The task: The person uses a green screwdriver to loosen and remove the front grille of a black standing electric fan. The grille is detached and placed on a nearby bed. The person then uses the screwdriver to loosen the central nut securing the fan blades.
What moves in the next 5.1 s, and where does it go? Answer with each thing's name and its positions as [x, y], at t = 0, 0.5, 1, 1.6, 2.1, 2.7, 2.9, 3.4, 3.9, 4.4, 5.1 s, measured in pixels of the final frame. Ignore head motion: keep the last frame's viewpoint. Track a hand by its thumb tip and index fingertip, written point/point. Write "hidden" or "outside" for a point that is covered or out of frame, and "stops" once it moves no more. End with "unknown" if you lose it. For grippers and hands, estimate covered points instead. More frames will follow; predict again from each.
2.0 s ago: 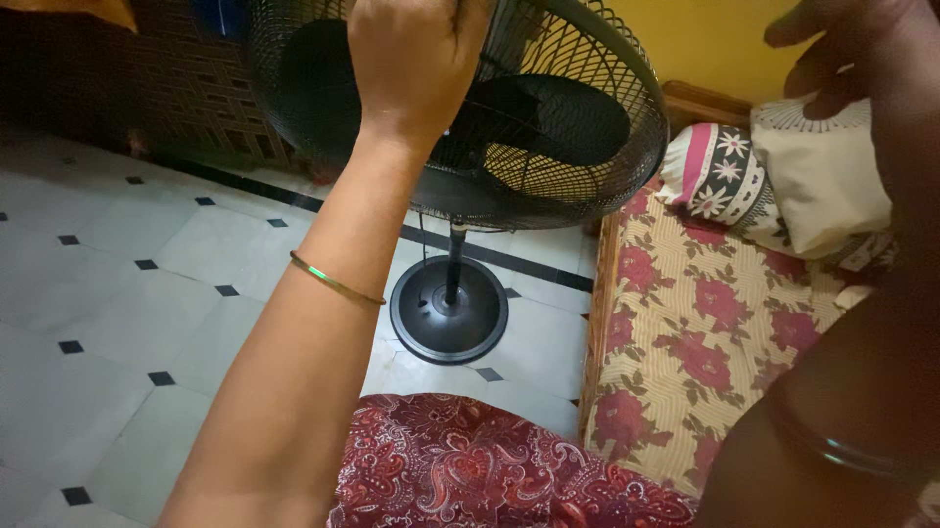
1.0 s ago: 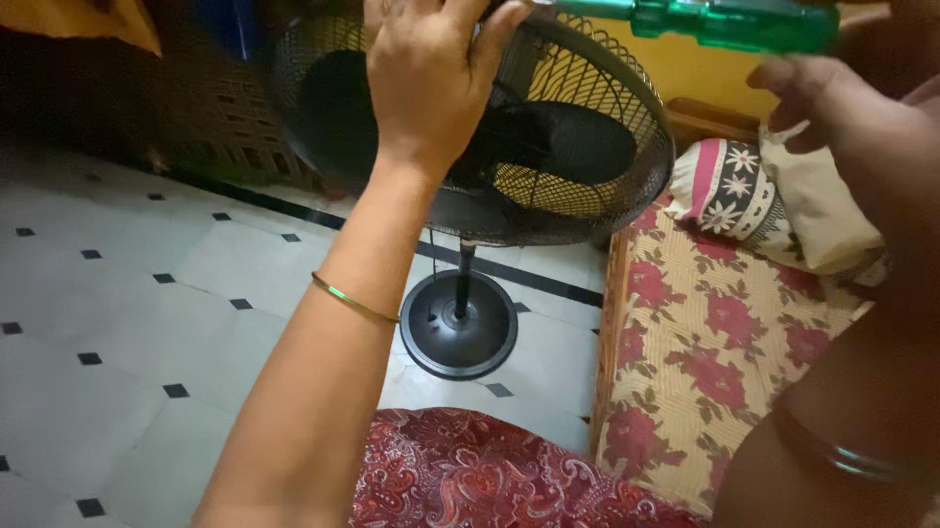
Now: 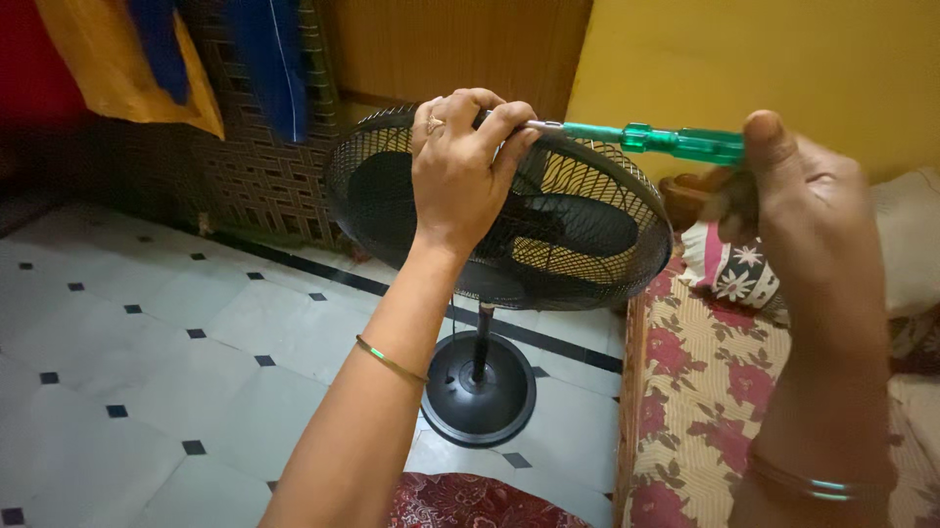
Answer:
right hand: [748, 127]/[722, 176] [771, 122]/[750, 153] [758, 144]/[747, 146] [740, 135]/[717, 165] [752, 165]/[767, 134] [746, 169]/[756, 134] [749, 139]/[739, 155] [733, 139]/[735, 145] [738, 133]/[738, 131] [752, 131]/[718, 191] [720, 175]/[717, 162]

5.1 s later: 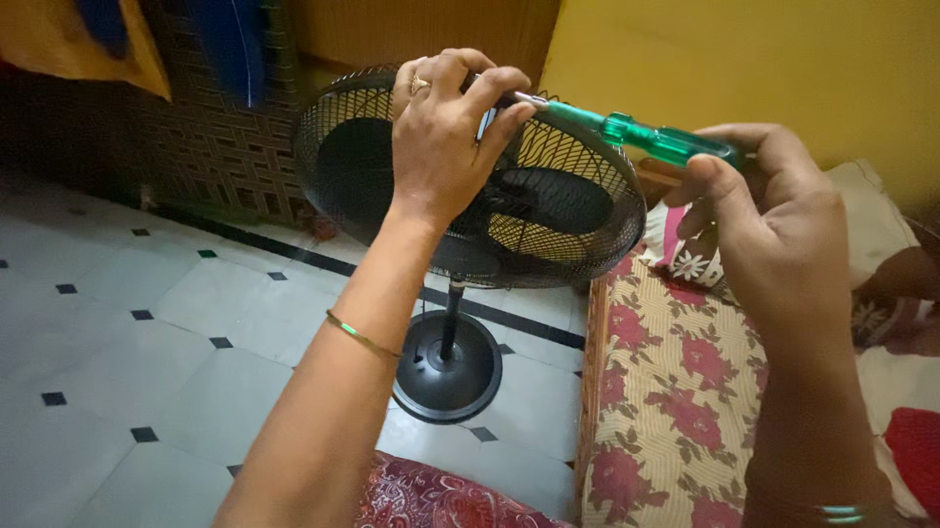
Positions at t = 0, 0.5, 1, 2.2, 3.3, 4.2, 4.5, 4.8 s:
green screwdriver: [626, 132] [616, 106] [622, 109] [618, 89] [608, 103] [610, 113] [610, 103] [615, 104]
left hand: [532, 104]/[516, 77] [508, 220]/[498, 174] [477, 249]/[459, 192] [503, 217]/[471, 130] [521, 89]/[519, 66] [528, 93]/[521, 77] [526, 89]/[518, 71] [528, 91]/[519, 69]
right hand: [701, 157]/[697, 143] [697, 123]/[694, 110] [701, 135]/[705, 120] [687, 124]/[680, 85] [712, 135]/[715, 116] [704, 127]/[695, 129] [718, 137]/[726, 127] [702, 147]/[731, 101]

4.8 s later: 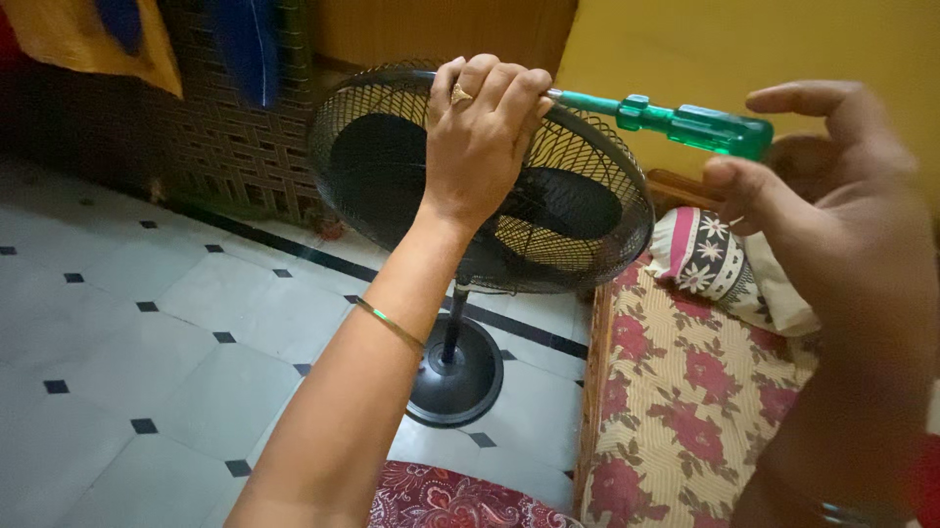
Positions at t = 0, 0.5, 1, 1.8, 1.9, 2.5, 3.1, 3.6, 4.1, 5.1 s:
left hand: [551, 98]/[543, 75] [549, 108]/[519, 54] [535, 94]/[526, 89] [532, 95]/[525, 83] [534, 94]/[527, 81] [538, 97]/[535, 81] [538, 95]/[529, 84] [537, 97]/[527, 84] [541, 94]/[535, 80] [533, 101]/[524, 69]
right hand: [728, 161]/[758, 116] [746, 113]/[726, 156] [742, 116]/[724, 110] [729, 151]/[761, 80] [738, 146]/[754, 98] [737, 157]/[758, 104] [735, 149]/[762, 100] [764, 117]/[769, 124] [761, 137]/[762, 149] [708, 151]/[720, 121]

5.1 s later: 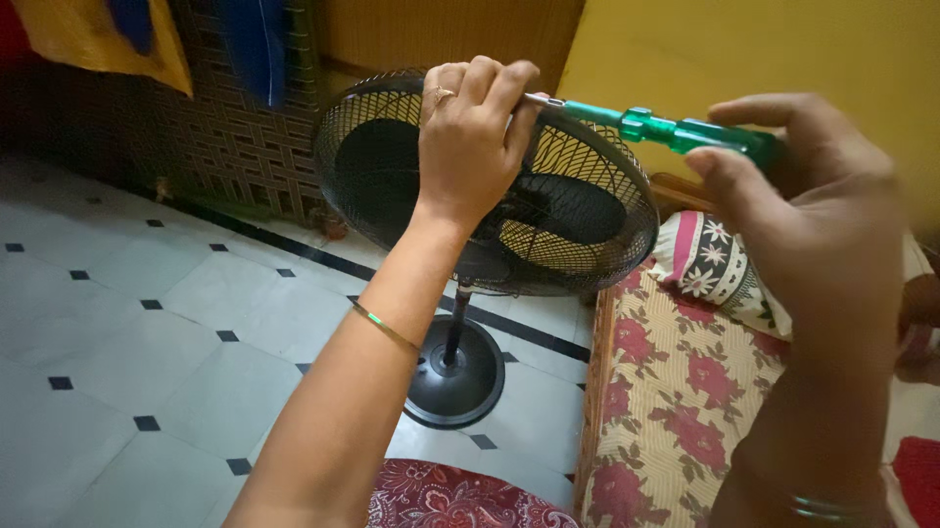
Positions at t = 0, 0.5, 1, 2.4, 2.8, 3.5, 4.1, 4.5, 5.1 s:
green screwdriver: [643, 126] [624, 145] [662, 134] [646, 123] [670, 129] [659, 158] [657, 152] [635, 149] [662, 149]
left hand: [534, 102]/[525, 70] [533, 99]/[501, 76] [534, 107]/[506, 69] unknown
right hand: [707, 151]/[720, 121] [647, 164]/[650, 144] [692, 161]/[700, 124] [687, 168]/[689, 141] [724, 131]/[714, 146] [697, 152]/[669, 165] [670, 168]/[669, 137] [641, 154]/[644, 126] [685, 169]/[697, 131]

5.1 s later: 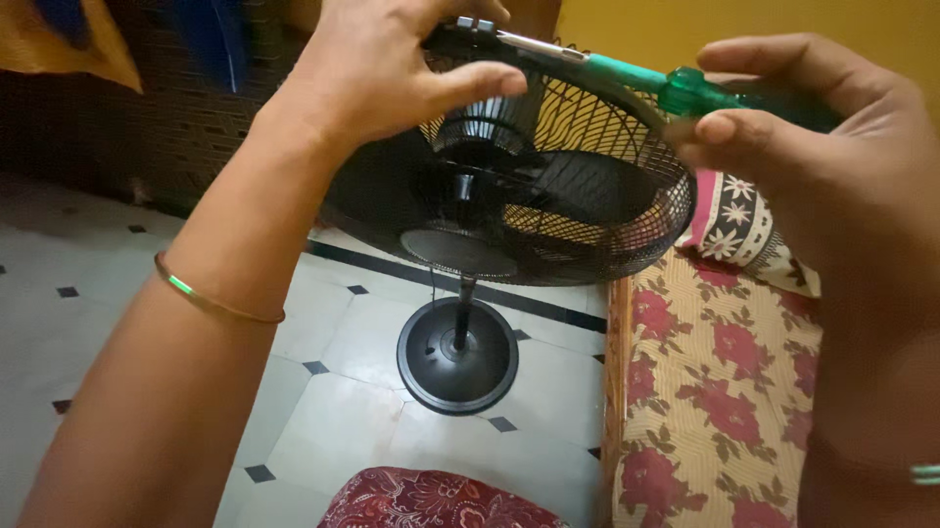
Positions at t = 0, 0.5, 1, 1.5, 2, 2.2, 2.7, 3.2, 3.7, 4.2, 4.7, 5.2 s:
green screwdriver: [673, 88] [670, 106] [667, 104] [673, 104] [661, 105] [666, 106] [664, 112] [670, 98] [672, 86] [666, 122] [677, 100] [684, 81]
left hand: [506, 92]/[483, 16] [516, 94]/[494, 24] [507, 79]/[499, 33] [504, 78]/[498, 28] [499, 77]/[489, 32] [502, 77]/[489, 37] [502, 78]/[494, 30] [501, 81]/[500, 33] [496, 74]/[495, 34] [479, 63]/[488, 42] stops
right hand: [706, 112]/[719, 59] [715, 94]/[707, 143] [690, 110]/[709, 117] [682, 133]/[718, 106] [715, 93]/[716, 102] [767, 56]/[709, 103] [714, 90]/[692, 131] [674, 126]/[704, 99] [772, 38]/[728, 73] [716, 98]/[686, 145] [700, 119]/[705, 103] [718, 108]/[722, 81]

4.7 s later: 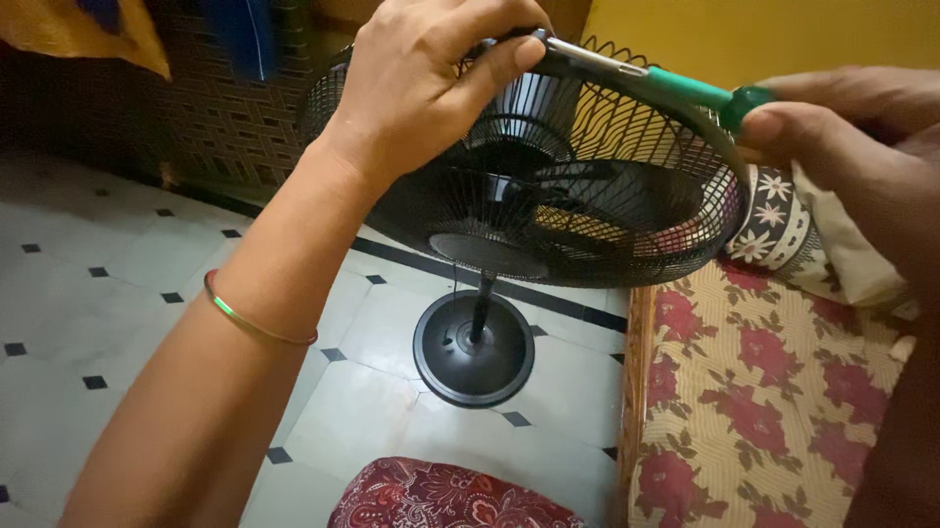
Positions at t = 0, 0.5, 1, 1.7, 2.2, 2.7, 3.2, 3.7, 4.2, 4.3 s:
green screwdriver: [726, 103] [733, 82] [704, 103] [714, 99] [735, 71] [726, 89] [736, 61] [748, 28] [740, 48] [742, 45]
right hand: [751, 124]/[755, 107] [770, 112]/[775, 84] [734, 108]/[763, 33] [718, 139]/[747, 86] [889, 67]/[830, 91] [770, 102]/[785, 105] [771, 76]/[777, 77] [813, 59]/[798, 74] [873, 55]/[837, 80] [864, 65]/[834, 80]

